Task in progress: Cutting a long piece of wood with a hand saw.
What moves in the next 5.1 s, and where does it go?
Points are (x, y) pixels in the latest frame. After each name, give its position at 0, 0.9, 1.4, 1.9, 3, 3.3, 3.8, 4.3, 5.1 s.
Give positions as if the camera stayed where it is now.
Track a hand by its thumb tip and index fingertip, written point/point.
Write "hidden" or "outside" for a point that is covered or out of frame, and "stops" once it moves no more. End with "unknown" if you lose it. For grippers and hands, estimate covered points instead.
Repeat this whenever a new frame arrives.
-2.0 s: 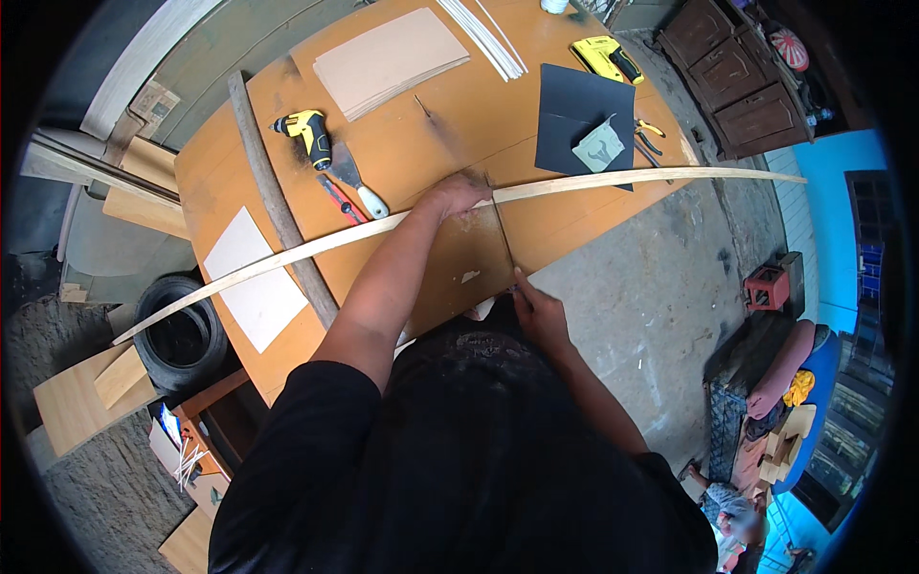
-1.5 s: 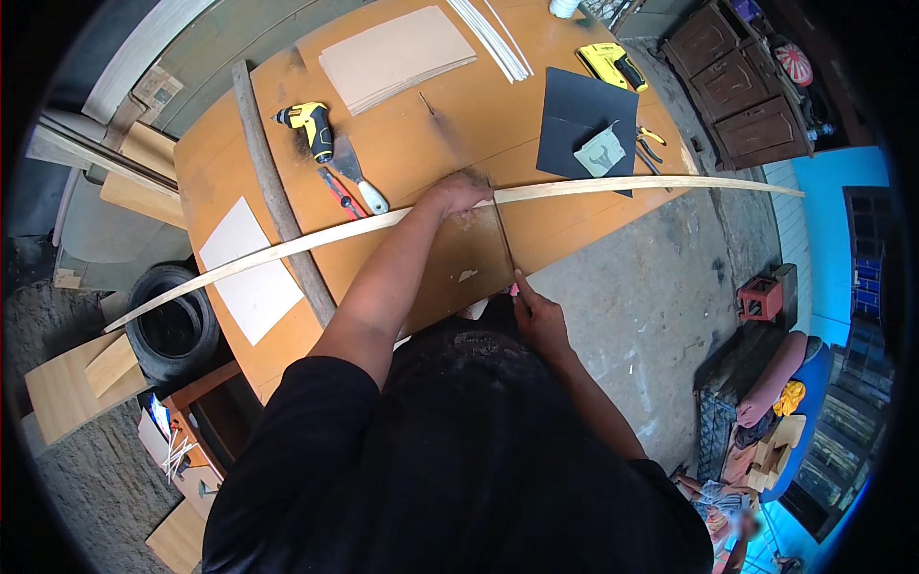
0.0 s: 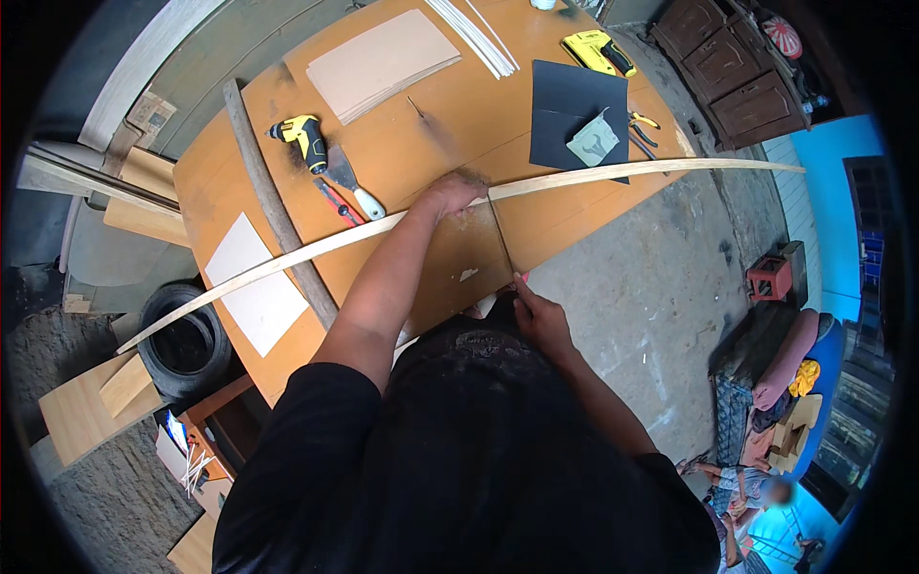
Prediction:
hand saw: (507, 250) (504, 241) (504, 234) (505, 246) (502, 232) (505, 238) (508, 245) (509, 254) (507, 259)
right hand: (516, 300)/(515, 272) (513, 295)/(513, 265) (513, 289)/(514, 260) (514, 298)/(515, 269) (512, 282)/(512, 252) (514, 284)/(515, 256) (514, 296)/(515, 267) (518, 308)/(518, 281) (516, 311)/(516, 282)

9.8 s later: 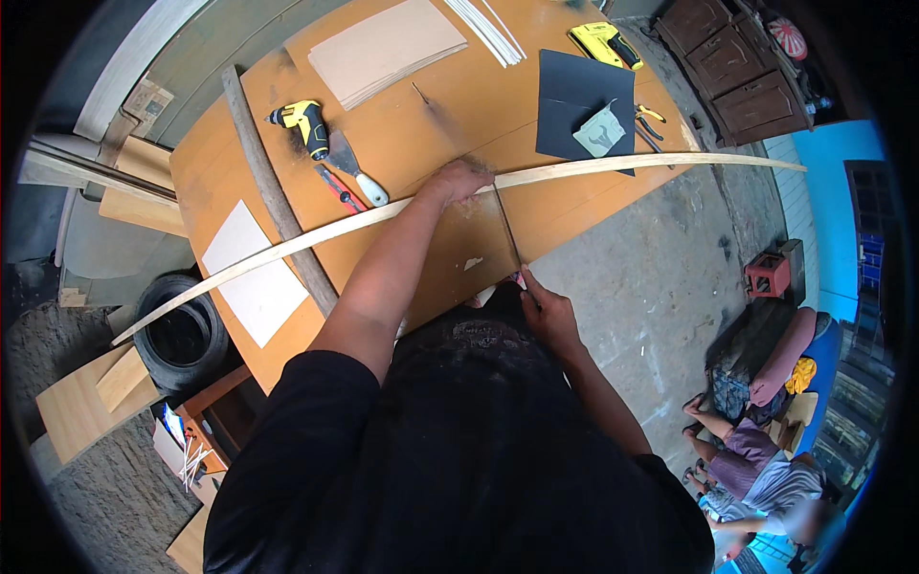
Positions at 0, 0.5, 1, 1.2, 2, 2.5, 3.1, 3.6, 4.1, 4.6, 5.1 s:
long pale wooden strip: (485, 185) (486, 185) (487, 184) (485, 185) (484, 186) (490, 185) (508, 171) (485, 175) stops
hand saw: (514, 244) (511, 238) (516, 247) (512, 233) (512, 235) (517, 228) (535, 219) (509, 222) (503, 213) (506, 225) (511, 234)
left hand: (493, 180)/(479, 190) (494, 179)/(484, 188) (494, 180)/(482, 189) (492, 179)/(483, 188) (492, 180)/(481, 188) (499, 181)/(486, 189) (506, 169)/(497, 174) (494, 169)/(485, 182) (490, 172)/(476, 186) (488, 172)/(481, 182) (488, 170)/(480, 180)
right hand: (522, 293)/(523, 262) (521, 292)/(523, 260) (524, 293)/(525, 261) (519, 284)/(520, 253) (517, 287)/(519, 257) (525, 277)/(525, 246) (545, 256)/(543, 228) (518, 274)/(518, 243) (514, 263)/(514, 234) (514, 275)/(513, 247) (519, 281)/(519, 250)

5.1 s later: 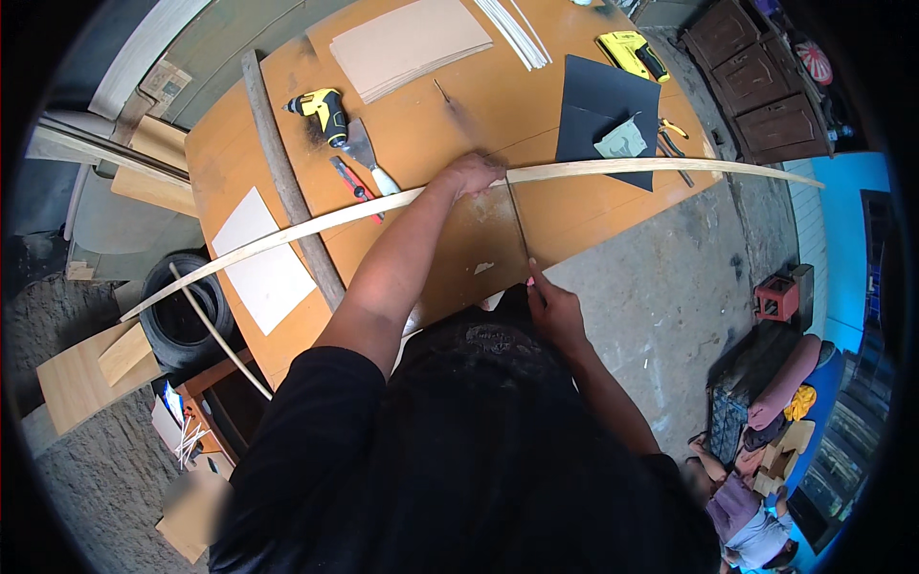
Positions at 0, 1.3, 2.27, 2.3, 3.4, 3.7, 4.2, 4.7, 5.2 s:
hand saw: (524, 240) (524, 239) (520, 238) (521, 239) (518, 213) (519, 219) (516, 220) (515, 228) (521, 228)
left hand: (505, 173)/(496, 182) (503, 173)/(492, 183) (505, 171)/(487, 189) (505, 171)/(487, 188) (502, 183)/(496, 173) stops
right hand: (528, 288)/(530, 257) (528, 288)/(530, 257) (525, 285)/(527, 254) (526, 289)/(527, 258) (525, 259)/(527, 228) (529, 268)/(529, 235) (522, 271)/(524, 239) (522, 283)/(523, 252) (530, 282)/(531, 251)

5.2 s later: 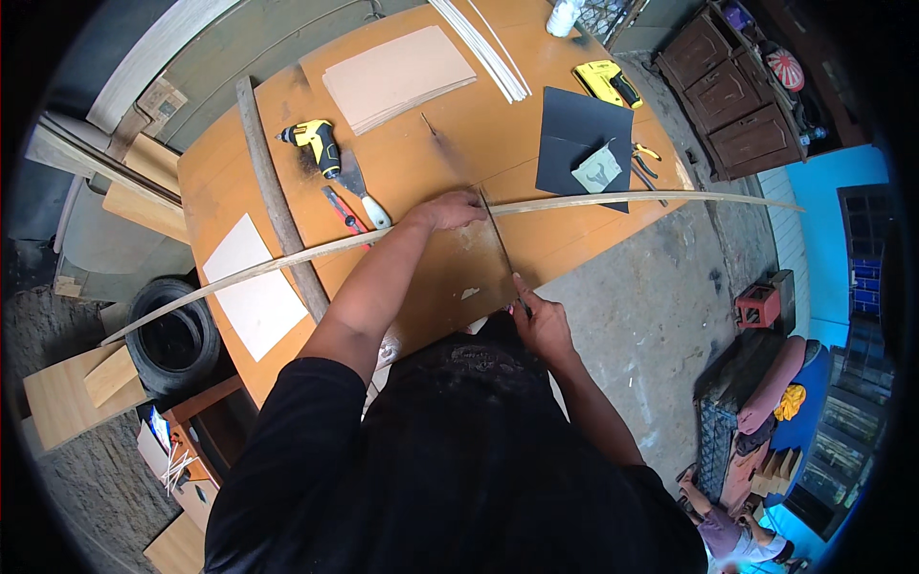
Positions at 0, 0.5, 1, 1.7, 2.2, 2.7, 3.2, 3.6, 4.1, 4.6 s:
hand saw: (505, 254) (503, 252) (504, 251) (498, 240) (501, 266) (502, 271) (505, 261) (504, 259) (504, 270) (516, 272)
right hand: (515, 305)/(516, 275) (510, 303)/(511, 272) (509, 299)/(510, 270) (504, 285)/(506, 255) (508, 313)/(509, 285) (510, 320)/(511, 291) (511, 313)/(513, 283) (511, 314)/(513, 282) (510, 319)/(511, 289) (517, 313)/(516, 285)

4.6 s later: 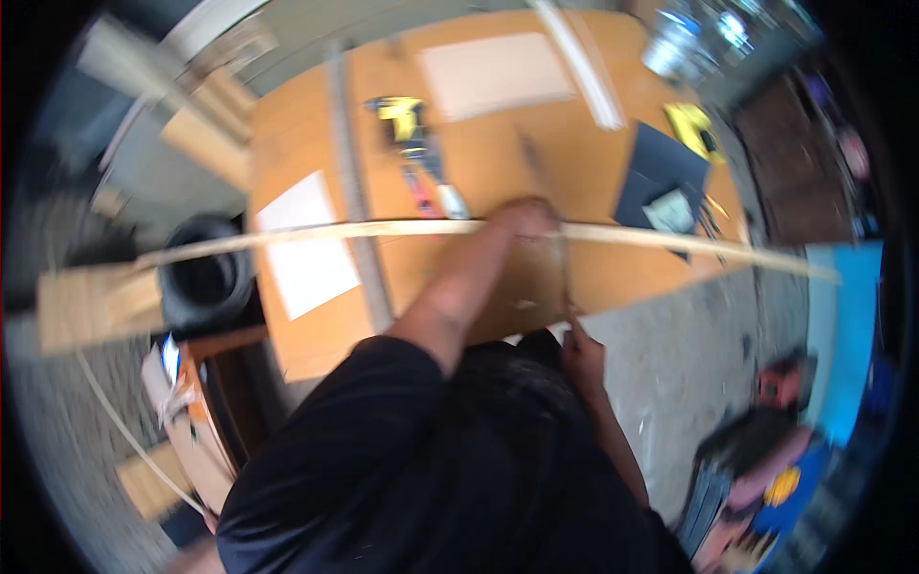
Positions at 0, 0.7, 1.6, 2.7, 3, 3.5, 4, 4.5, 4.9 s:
long pale wooden strip: (546, 230) (569, 216) (563, 229) (540, 228) stops
hand saw: (567, 291) (586, 299) (576, 302) (554, 291) (553, 289) (558, 282) (554, 267) (554, 290) (556, 285)
left hand: (539, 231)/(536, 229) (575, 217)/(565, 208) (564, 229)/(550, 232) (548, 222)/(529, 234) stops
right hand: (560, 332)/(565, 304) (586, 293)/(587, 266) (568, 344)/(574, 317) (548, 340)/(556, 309) (546, 342)/(555, 311) (556, 331)/(563, 300) (550, 323)/(559, 293) (550, 336)/(558, 306) (551, 330)/(559, 302)

